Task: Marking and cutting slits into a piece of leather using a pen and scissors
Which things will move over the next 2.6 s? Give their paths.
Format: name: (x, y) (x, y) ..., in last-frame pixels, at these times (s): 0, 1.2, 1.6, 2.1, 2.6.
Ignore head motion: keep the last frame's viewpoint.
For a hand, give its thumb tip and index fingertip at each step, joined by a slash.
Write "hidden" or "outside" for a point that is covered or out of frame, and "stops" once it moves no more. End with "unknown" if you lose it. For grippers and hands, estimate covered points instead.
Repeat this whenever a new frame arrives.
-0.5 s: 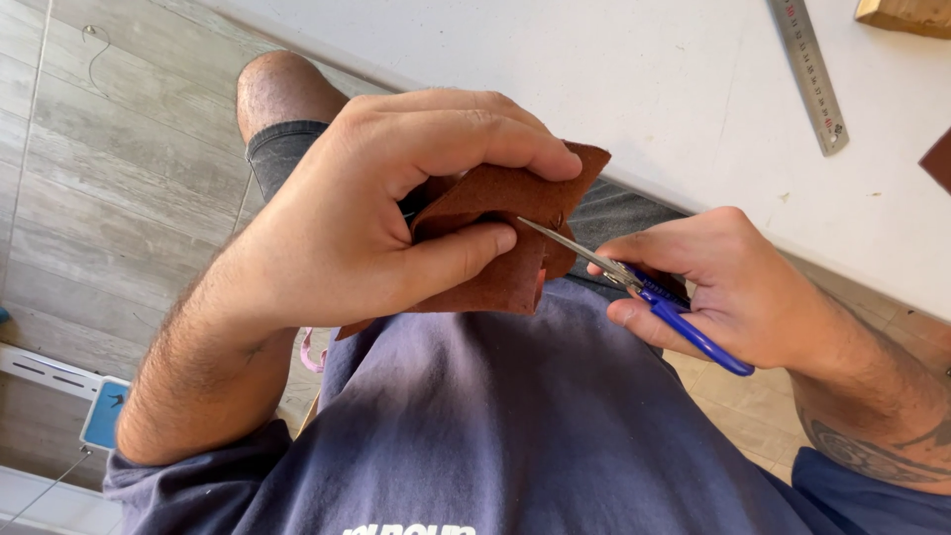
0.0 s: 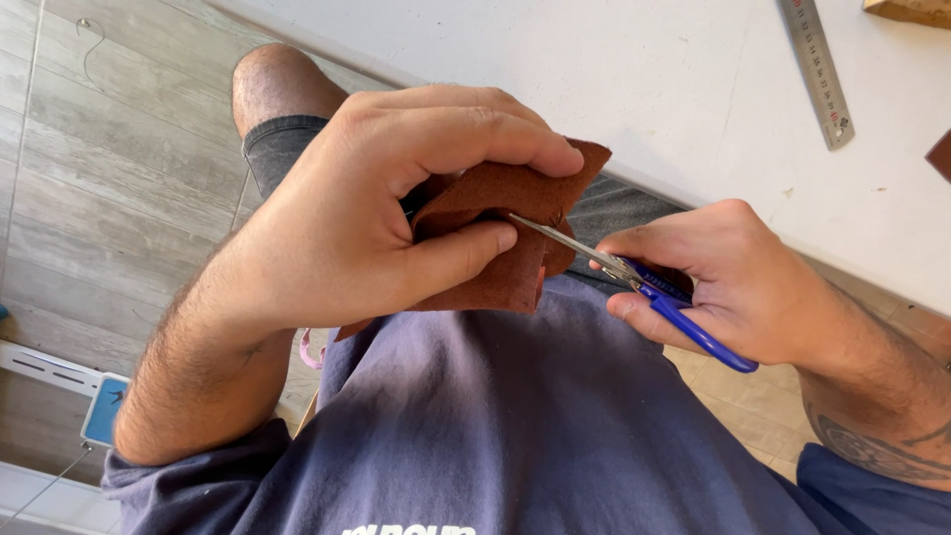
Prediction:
brown leather piece: (502, 238) (506, 239) (507, 240) (502, 231) (561, 131)
blue-handled scissors: (639, 284) (639, 284) (641, 285) (639, 288) (785, 152)
left hand: (498, 217)/(576, 169) (501, 222)/(580, 171) (501, 224)/(581, 173) (498, 216)/(570, 159) (607, 157)/(612, 103)
right hand: (610, 297)/(600, 271) (609, 300)/(602, 270) (612, 293)/(611, 277) (609, 310)/(599, 279) (741, 174)/(790, 132)

